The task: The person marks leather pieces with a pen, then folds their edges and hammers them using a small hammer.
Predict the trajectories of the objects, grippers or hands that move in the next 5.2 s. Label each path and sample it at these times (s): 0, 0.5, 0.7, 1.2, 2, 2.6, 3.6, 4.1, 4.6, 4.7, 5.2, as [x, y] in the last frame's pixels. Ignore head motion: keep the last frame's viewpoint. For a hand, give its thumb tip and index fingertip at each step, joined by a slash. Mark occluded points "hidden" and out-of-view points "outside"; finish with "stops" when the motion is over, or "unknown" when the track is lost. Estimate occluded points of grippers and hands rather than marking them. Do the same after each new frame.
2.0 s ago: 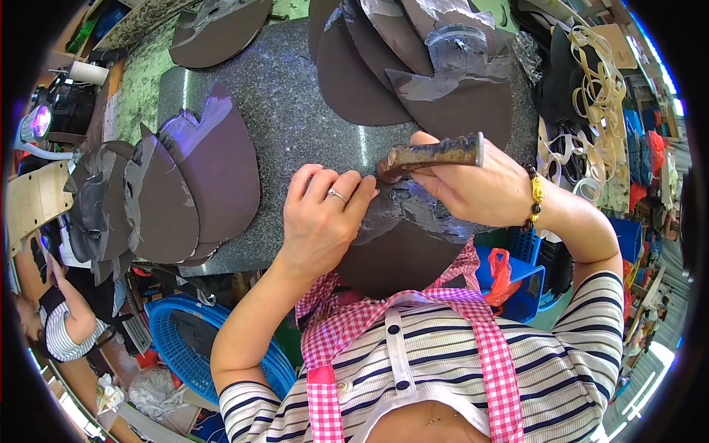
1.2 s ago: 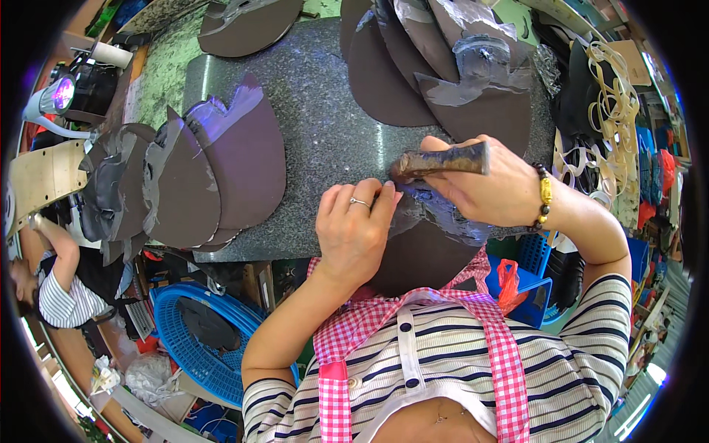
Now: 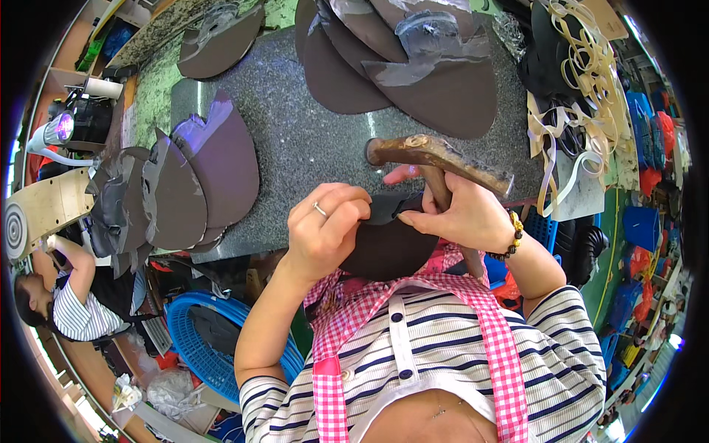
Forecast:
small hammer: [436, 157] [514, 93] [480, 15] outside [412, 76] [431, 192] [422, 233] [435, 206] [435, 181] [434, 174] [423, 182]
dark brown leather piece: [388, 238] [195, 172] [170, 181] stops
dark brown leather piece: [438, 80] [438, 80] [438, 80] [405, 80] [427, 207] [390, 230] [382, 242] stops
left hand: [349, 210]/[357, 212] [163, 153]/[140, 139] [346, 67]/[321, 45] [375, 63]/[353, 16] [386, 178]/[389, 167] [350, 204]/[341, 178] [345, 182]/[352, 176] [363, 186]/[365, 181] [347, 195]/[359, 185] stops
right hand: [406, 220]/[396, 176] [497, 108]/[493, 92] [471, 24]/[467, 14] [407, 8]/outside [422, 120]/[396, 81] [423, 209]/[422, 190] [422, 247]/[415, 219] [415, 230]/[418, 203] [411, 202]/[409, 184] [410, 194]/[408, 176] [406, 199]/[408, 180]

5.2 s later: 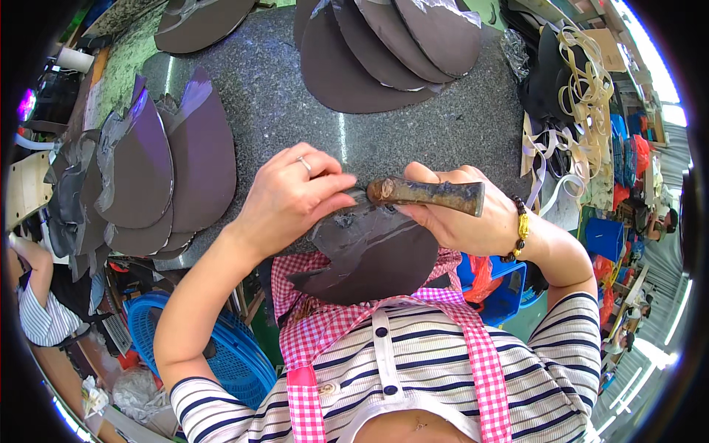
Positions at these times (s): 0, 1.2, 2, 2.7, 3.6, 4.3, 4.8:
small hammer: [425, 194] [417, 179] [399, 181] [418, 157] [398, 164] [386, 174] [390, 126]
dark brown leather piece: [366, 253] [382, 255] [385, 256] [379, 243] [387, 240] [392, 245] [340, 223]
left hand: [341, 201]/[350, 188] [341, 218]/[346, 199] [328, 240]/[331, 223] [342, 180]/[344, 172] [341, 202]/[344, 188] [342, 205]/[339, 197] [270, 195]/[267, 191]
right hand: [406, 210]/[409, 190] [387, 210]/[387, 187] [378, 218]/[367, 196] [406, 183]/[398, 161] [380, 185]/[377, 164] [370, 189]/[364, 169] [380, 150]/[379, 117]

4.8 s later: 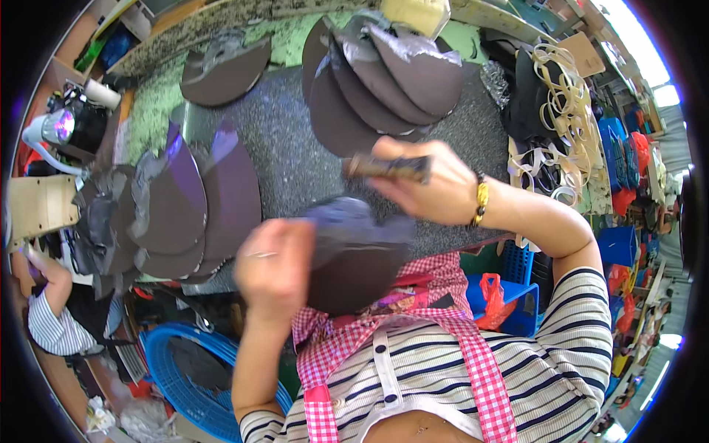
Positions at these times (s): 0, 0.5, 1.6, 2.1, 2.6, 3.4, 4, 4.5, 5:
small hammer: [388, 168] [398, 188] [432, 213] [412, 257] [427, 200] [415, 212] [418, 201] [424, 210] [418, 207]
dark brown leather piece: [352, 255] [203, 201] stops
dark brown leather piece: [421, 71] [424, 127] [385, 273] [378, 274] [383, 267] [379, 277] [378, 273] stops
left hand: [292, 230]/[290, 226] [377, 100]/[350, 86] [362, 213]/[375, 199] [370, 213]/[368, 205] [362, 223]/[366, 215] [368, 231]/[363, 218] [313, 207]/[297, 192] [360, 234]/[355, 222] [351, 234]/[351, 221]
right hand: [381, 190]/[378, 161] [411, 192]/[413, 176] [416, 238]/[406, 221] [410, 273]/[396, 241] [413, 222]/[403, 210] [411, 223]/[400, 216] [412, 214]/[404, 206] [415, 221]/[401, 209] [406, 225]/[399, 212]

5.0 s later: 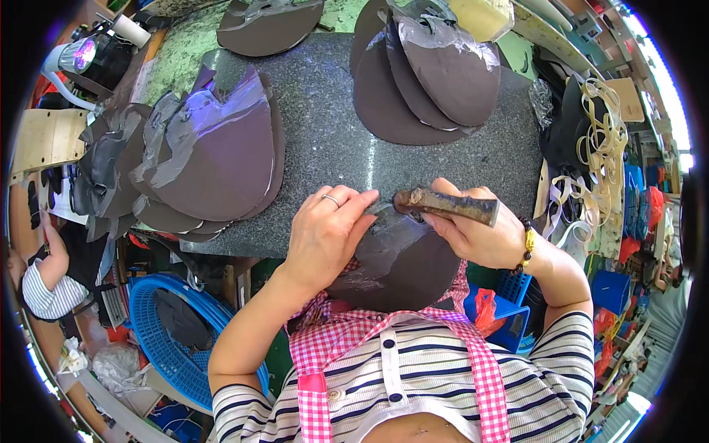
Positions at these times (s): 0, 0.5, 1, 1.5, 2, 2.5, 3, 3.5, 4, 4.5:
small hammer: [445, 205] [447, 189] [429, 192] [418, 205] [403, 215] [445, 196] [438, 190] [428, 181] [428, 188] [420, 181]
dark brown leather piece: [399, 264] [404, 263] [403, 263] [404, 267] [396, 272] [404, 258] [407, 256] [413, 257] stops
left hand: [369, 218]/[372, 203] [364, 235]/[380, 210] [361, 230]/[368, 217] [360, 241]/[363, 226] [354, 251]/[360, 234] [374, 203]/[380, 192] [374, 208]/[376, 199] [378, 212]/[380, 205] [377, 216]/[375, 207] [379, 220]/[378, 212]
right hand: [430, 220]/[425, 205] [427, 211]/[418, 198] [414, 214]/[413, 194] [411, 224]/[402, 198] [406, 227]/[391, 204] [435, 208]/[432, 190] [423, 204]/[422, 188] [415, 200]/[411, 182] [414, 202]/[416, 186] [412, 207]/[406, 192]

